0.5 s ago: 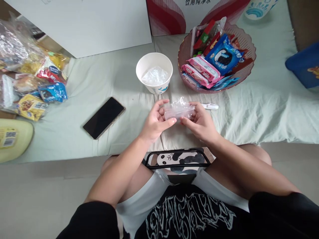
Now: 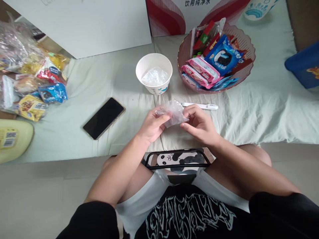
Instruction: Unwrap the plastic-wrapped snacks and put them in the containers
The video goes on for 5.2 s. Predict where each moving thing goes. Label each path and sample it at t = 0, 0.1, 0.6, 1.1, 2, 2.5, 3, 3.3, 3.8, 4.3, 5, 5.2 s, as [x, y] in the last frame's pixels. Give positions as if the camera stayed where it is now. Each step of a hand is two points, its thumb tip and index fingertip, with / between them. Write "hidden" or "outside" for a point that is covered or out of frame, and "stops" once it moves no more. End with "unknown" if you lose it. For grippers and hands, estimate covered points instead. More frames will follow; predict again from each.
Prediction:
clear plastic wrap: [172, 115] [172, 114] [172, 113] [178, 118] [144, 54] hidden hidden hidden hidden hidden hidden hidden
blue snack packets: [53, 93] [53, 93] [53, 93] [53, 93] [53, 93] [53, 93] [53, 93] [56, 94] [131, 99] [165, 101] [154, 101] [167, 110]
clear plastic wrap: [53, 93] [53, 93] [53, 93] [53, 93] [53, 93] [53, 93] [53, 93] [56, 94] [132, 101] [164, 102] [153, 102] [166, 111]
white utility knife: [202, 106] [202, 106] [202, 106] [202, 106] [202, 106] [202, 106] [202, 106] [202, 106] [202, 106] [194, 103] [183, 110] [191, 106]
left hand: [173, 114]/[170, 111] [173, 115]/[171, 111] [172, 114]/[167, 112] [182, 123]/[178, 121] [144, 72]/[136, 71] unknown
right hand: [179, 126]/[181, 118] [178, 126]/[178, 119] [188, 110]/[191, 106] [183, 116]/[184, 116] [190, 106]/[189, 107] [189, 106]/[187, 105] [177, 125]/[176, 126] [171, 128]/[170, 130] [190, 114]/[188, 112] [198, 106]/[196, 104] [192, 113]/[185, 111] [198, 109]/[195, 105]

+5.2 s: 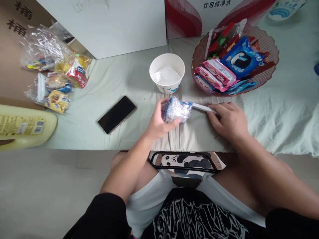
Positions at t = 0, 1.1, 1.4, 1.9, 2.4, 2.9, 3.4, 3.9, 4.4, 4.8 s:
blue snack packets: [177, 110] [180, 117] [184, 118] [188, 111] [185, 121] [182, 122] [193, 116] [182, 124] [197, 114] [221, 120]
clear plastic wrap: [176, 111] [176, 117] [181, 117] [203, 118] [179, 128] [181, 136] [184, 125] [179, 134] [186, 129] [187, 127]
left hand: [180, 123]/[170, 99] [168, 111]/[168, 107] [169, 114]/[170, 115] [154, 121]/[153, 126] [159, 119]/[155, 113] [175, 110]/[174, 114] [168, 106]/[165, 111] [166, 107]/[164, 111] [163, 106]/[161, 110] [167, 107]/[166, 112]
right hand: [209, 111]/[206, 108] [195, 122]/[191, 120] [202, 123]/[206, 125] [238, 108]/[236, 118] [198, 138]/[188, 140] [185, 134]/[178, 122] [193, 124]/[187, 111] [188, 131]/[180, 114] [198, 122]/[195, 109] [217, 126]/[214, 109]

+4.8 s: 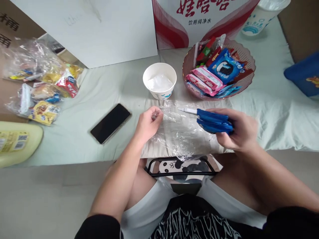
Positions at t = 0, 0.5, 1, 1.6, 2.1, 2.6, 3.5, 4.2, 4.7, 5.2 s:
blue snack packets: [214, 122] [200, 56] [191, 62] [195, 60] stops
clear plastic wrap: [183, 131] [193, 129] [189, 128] [179, 128] [174, 128] [178, 132] [182, 133] [179, 135] [180, 133] [179, 146]
left hand: [162, 113]/[161, 117] [163, 116]/[161, 119] [161, 114]/[159, 119] [157, 111]/[158, 109] [151, 124]/[145, 107] [147, 123]/[146, 124] [154, 121]/[148, 120] [153, 124]/[151, 118] [154, 124]/[152, 115] [158, 113]/[167, 111]
right hand: [212, 128]/[207, 112] [201, 58]/[197, 53] [194, 62]/[194, 62] [198, 128]/[195, 123] [198, 124]/[195, 122] [211, 122]/[210, 123] [211, 117]/[213, 109] [210, 123]/[211, 113] [215, 118]/[216, 111] [180, 144]/[182, 139]

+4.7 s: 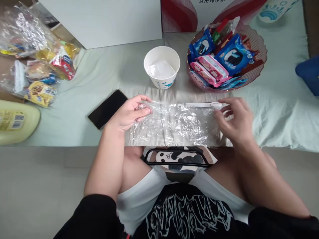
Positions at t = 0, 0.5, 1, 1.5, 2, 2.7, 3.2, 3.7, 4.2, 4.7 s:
clear plastic wrap: [178, 123] [176, 136] [185, 108] [186, 118] [187, 126] [183, 120] [184, 115] [183, 117] [184, 117] [185, 113]
left hand: [152, 112]/[151, 103] [156, 100]/[167, 100] [179, 115]/[174, 111] [174, 111]/[171, 111] [165, 109]/[168, 116] [175, 112]/[172, 111] [168, 104]/[167, 103] [174, 112]/[173, 110] [168, 109]/[166, 109] [170, 116]/[166, 102]
right hand: [215, 111]/[217, 104] [177, 134]/[180, 130] [186, 109]/[191, 111] [194, 111]/[195, 114] [201, 110]/[199, 99] [192, 115]/[195, 107] [194, 109]/[198, 113] [193, 113]/[196, 116] [205, 109]/[201, 117] [201, 109]/[201, 107]

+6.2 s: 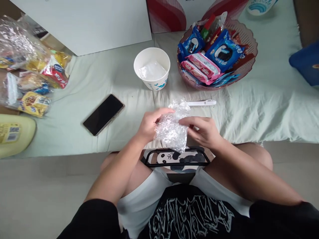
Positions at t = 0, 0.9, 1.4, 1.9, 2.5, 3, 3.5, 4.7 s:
clear plastic wrap: [173, 127] [183, 112] [179, 120] [135, 67] hidden hidden hidden hidden
plastic-wrapped yellow and red snack: [54, 72] [54, 72] [54, 72] [54, 72] [54, 72] [54, 72] [54, 72] [152, 103]
left hand: [174, 124]/[174, 114] [179, 124]/[172, 120] [181, 127]/[174, 109] [137, 76]/[126, 80] [160, 64]/[160, 58] [134, 102]/[117, 114] [65, 96]/[67, 112] [120, 100]/[134, 94]
right hand: [184, 125]/[177, 124] [185, 117]/[193, 108] [180, 121]/[186, 122] [192, 114]/[191, 114] [192, 116]/[192, 117] [187, 124]/[188, 123] [77, 95]/[78, 85] [140, 127]/[157, 85]

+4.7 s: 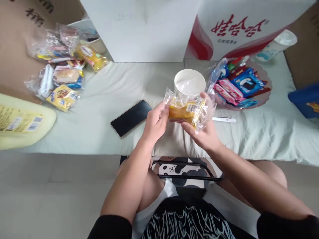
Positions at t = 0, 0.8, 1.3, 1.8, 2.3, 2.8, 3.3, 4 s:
white utility knife: [222, 119] [222, 119] [222, 119] [222, 119] [222, 119] [222, 119] [216, 117] [201, 129]
plastic-wrapped yellow and red snack: [188, 111] [205, 134] [202, 134] [203, 133] [201, 125] [195, 120] [176, 109] [181, 110]
left hand: [171, 105]/[176, 101] [199, 124]/[206, 121] [202, 123]/[204, 126] [207, 141]/[209, 134] [205, 137]/[201, 117] [201, 126]/[190, 103] [185, 113]/[175, 102] [194, 117]/[177, 105]
right hand: [186, 131]/[203, 97] [211, 147]/[208, 141] [204, 141]/[203, 144] [208, 135]/[207, 123] [208, 129]/[207, 130] [216, 131]/[213, 124] [218, 123]/[215, 122] [204, 135]/[198, 138]

